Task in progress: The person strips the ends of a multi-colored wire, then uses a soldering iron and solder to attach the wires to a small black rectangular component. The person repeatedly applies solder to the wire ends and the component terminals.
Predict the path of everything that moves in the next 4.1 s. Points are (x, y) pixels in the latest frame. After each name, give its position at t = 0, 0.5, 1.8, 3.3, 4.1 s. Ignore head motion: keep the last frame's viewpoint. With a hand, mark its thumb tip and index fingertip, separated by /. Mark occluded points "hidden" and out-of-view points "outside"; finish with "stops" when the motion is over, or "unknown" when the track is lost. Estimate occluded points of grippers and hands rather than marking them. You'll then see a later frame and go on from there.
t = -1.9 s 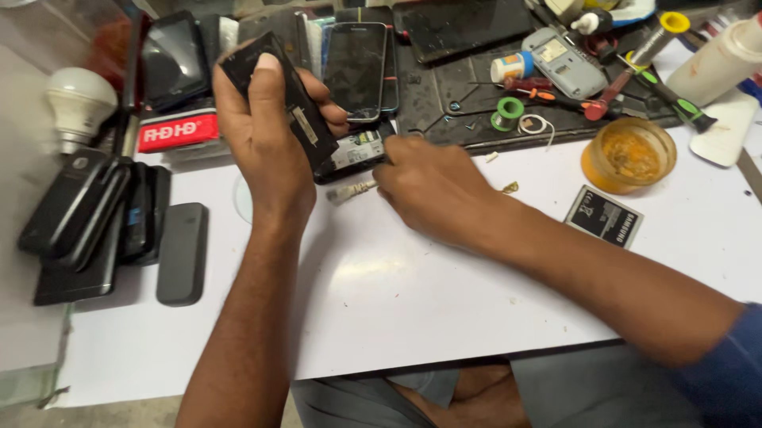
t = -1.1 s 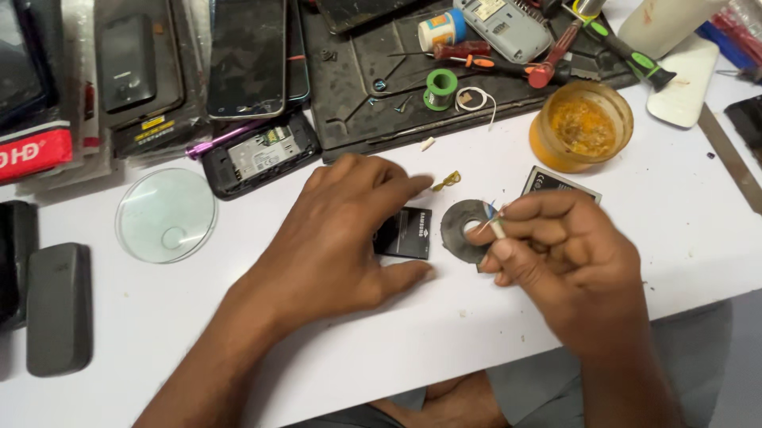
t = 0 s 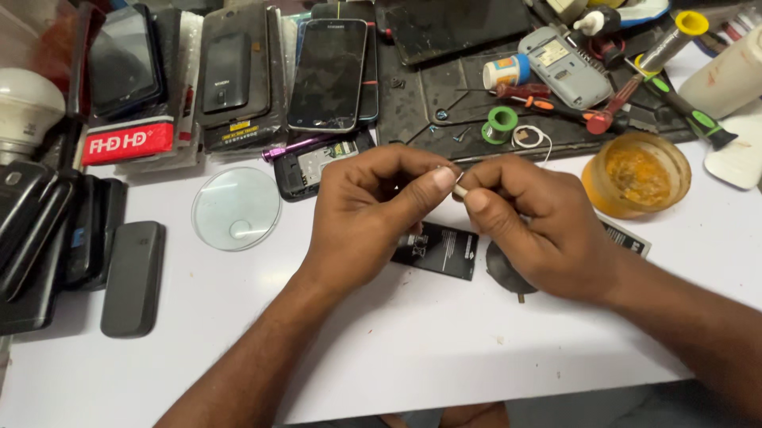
black rectangular Samsung battery: (426, 248) (426, 248) (426, 248) (447, 180) (475, 147)
short white cable with multi-colored wires: (460, 190) (472, 188) (433, 194) (354, 136) (326, 116)
left hand: (441, 182)/(449, 178) (430, 201)/(438, 163) (404, 152)/(419, 153) (381, 135)/(378, 151) (338, 92)/(340, 107)
right hand: (476, 203)/(467, 199) (488, 199)/(472, 199) (462, 222)/(454, 192) (432, 195)/(428, 174) (435, 137)/(440, 90)

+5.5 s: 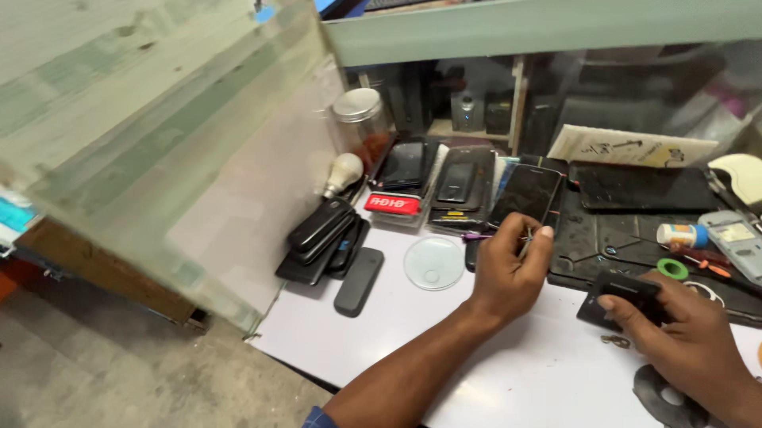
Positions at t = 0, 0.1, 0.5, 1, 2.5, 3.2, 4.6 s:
black rectangular Samsung battery: (621, 303) (620, 309) (608, 316) (623, 311) (596, 326) stops
short white cable with multi-colored wires: (525, 246) (524, 249) (500, 249) (546, 277) (582, 282) (569, 266) (573, 292)
left hand: (546, 231)/(543, 242) (546, 236)/(542, 248) (519, 249)/(518, 258) (560, 280)/(561, 289) (591, 289)/(590, 296) (589, 274)/(584, 282) (599, 299)/(593, 299)
right hand: (609, 309)/(615, 295) (602, 318)/(610, 307) (587, 334)/(594, 323) (603, 328)/(600, 305) (621, 315)/(628, 282) (646, 308)/(640, 318) (613, 309)/(623, 302)

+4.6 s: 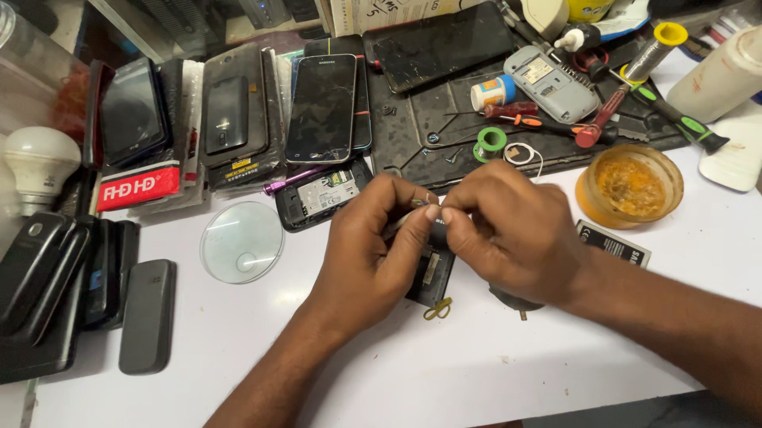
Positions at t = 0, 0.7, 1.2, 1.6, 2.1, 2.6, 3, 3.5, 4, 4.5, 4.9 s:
left hand: (431, 213)/(427, 214) (428, 210)/(424, 210) (419, 204)/(415, 204) (433, 216)/(429, 213) (425, 207)/(421, 207) (430, 217)/(425, 210) (427, 208)/(423, 208) (425, 211)/(419, 207) (437, 220)/(434, 215) (428, 211)/(424, 211) (430, 211)/(423, 208)
right hand: (449, 217)/(456, 205) (447, 216)/(455, 198) (455, 215)/(456, 188) (457, 210)/(458, 207) (451, 215)/(458, 185) (464, 198)/(455, 216) (447, 213)/(455, 195) (461, 206)/(457, 202) (461, 211)/(461, 217) (449, 220)/(453, 199) (458, 204)/(452, 223)

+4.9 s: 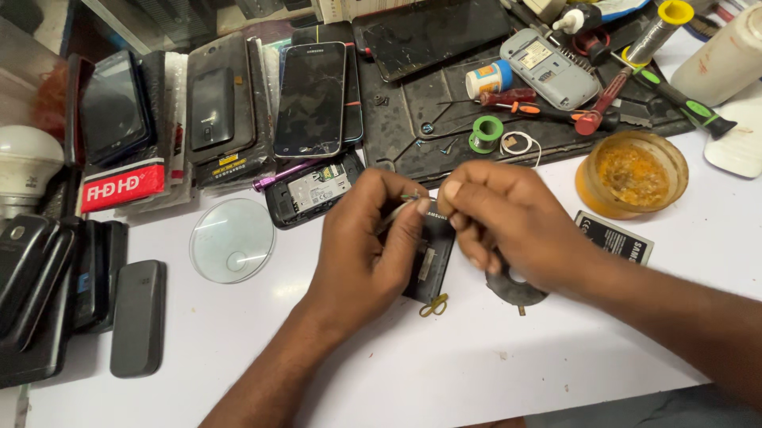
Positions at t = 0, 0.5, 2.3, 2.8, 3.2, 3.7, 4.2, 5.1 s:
short white cable with multi-colored wires: (396, 210) (409, 212) hidden (353, 168) (370, 201) (383, 190) (459, 130) (500, 224)
green solder spool: (485, 133) (485, 133) (485, 133) (485, 133) (485, 133) (485, 133) (482, 129) (574, 224)
right hand: (453, 197)/(447, 216) (448, 200)/(449, 205) outside outside unknown

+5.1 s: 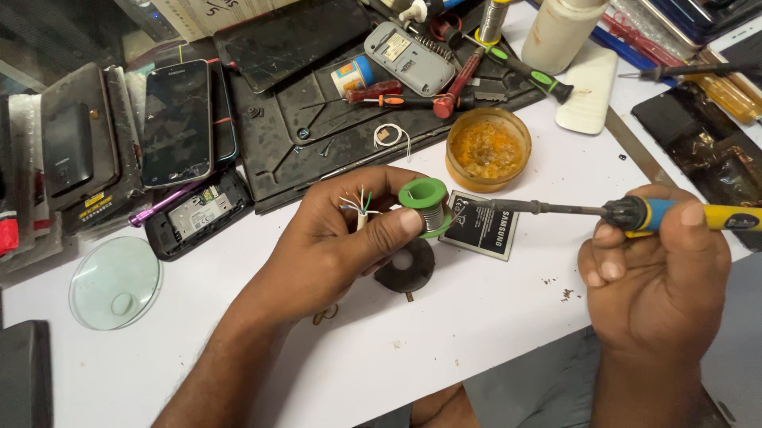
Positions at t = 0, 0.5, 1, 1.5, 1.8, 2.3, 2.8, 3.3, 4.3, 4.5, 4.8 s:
short white cable with multi-colored wires: (362, 220) (361, 220) (361, 220) (316, 181) (294, 165) (315, 144) (464, 137) (469, 139) (474, 133) stops
yellow and blue soldering iron: (649, 215) (651, 218) (650, 219) (653, 215) (661, 215) (679, 213) (694, 219) stops
green solder spool: (426, 208) (426, 209) (425, 210) (363, 152) (327, 142) (321, 146) (315, 149) stops
left hand: (420, 216)/(436, 199) (417, 218)/(436, 200) (417, 216)/(435, 203) (374, 166)/(373, 151) (334, 155)/(315, 135) (318, 151)/(327, 152) (452, 155)/(463, 131) (458, 141)/(459, 129) (458, 134)/(456, 126) stops
right hand: (702, 212)/(639, 222) (703, 213)/(640, 225) (699, 216)/(640, 226) (704, 217)/(649, 229) (722, 221)/(656, 231) (700, 235)/(677, 219) (720, 238)/(698, 212) (730, 242)/(690, 222) (721, 240)/(682, 221) stops

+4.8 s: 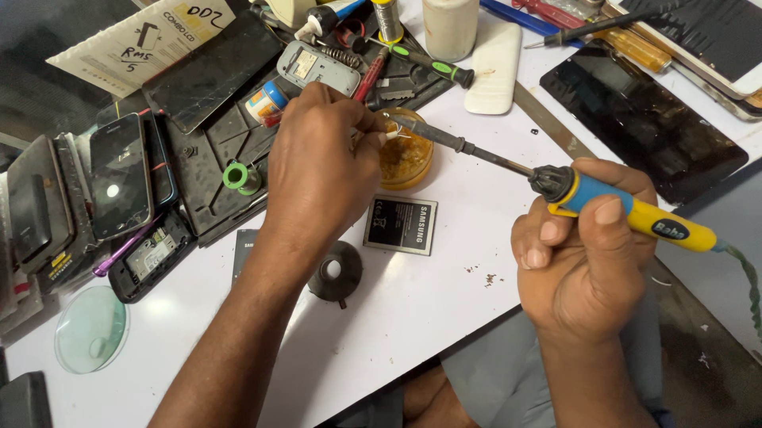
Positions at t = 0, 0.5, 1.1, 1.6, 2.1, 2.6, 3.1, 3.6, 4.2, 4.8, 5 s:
black rectangular Samsung battery: (244, 252) (244, 252) (244, 252) (244, 252) (244, 252) (244, 252) (266, 262) (272, 261) (285, 348) (260, 343) (256, 319)
short white cable with multi-colored wires: (391, 136) (388, 135) (390, 137) (391, 138) (390, 133) (239, 157) (242, 248) (234, 244) (242, 409) (213, 404) (211, 367)
yellow and blue soldering iron: (573, 190) (572, 190) (574, 191) (574, 192) (576, 190) (598, 177) (593, 154) (601, 157) (552, 101) (516, 59) (523, 63)
left hand: (374, 138)/(371, 129) (368, 143)/(372, 131) (372, 141)/(373, 134) (372, 139)/(371, 130) (368, 141)/(374, 129) (235, 171)/(231, 170) (292, 274)/(241, 263) (267, 247)/(252, 240) (266, 384)/(258, 361) (250, 361)/(242, 352) (244, 338)/(240, 329)
right hand: (615, 205)/(584, 190) (614, 205)/(582, 191) (615, 205)/(583, 194) (613, 205)/(583, 193) (616, 206)/(585, 191) (642, 203)/(603, 185) (630, 187)/(603, 170) (630, 185)/(600, 169) (627, 176)/(601, 186) (637, 165)/(609, 196) (637, 163)/(610, 196)

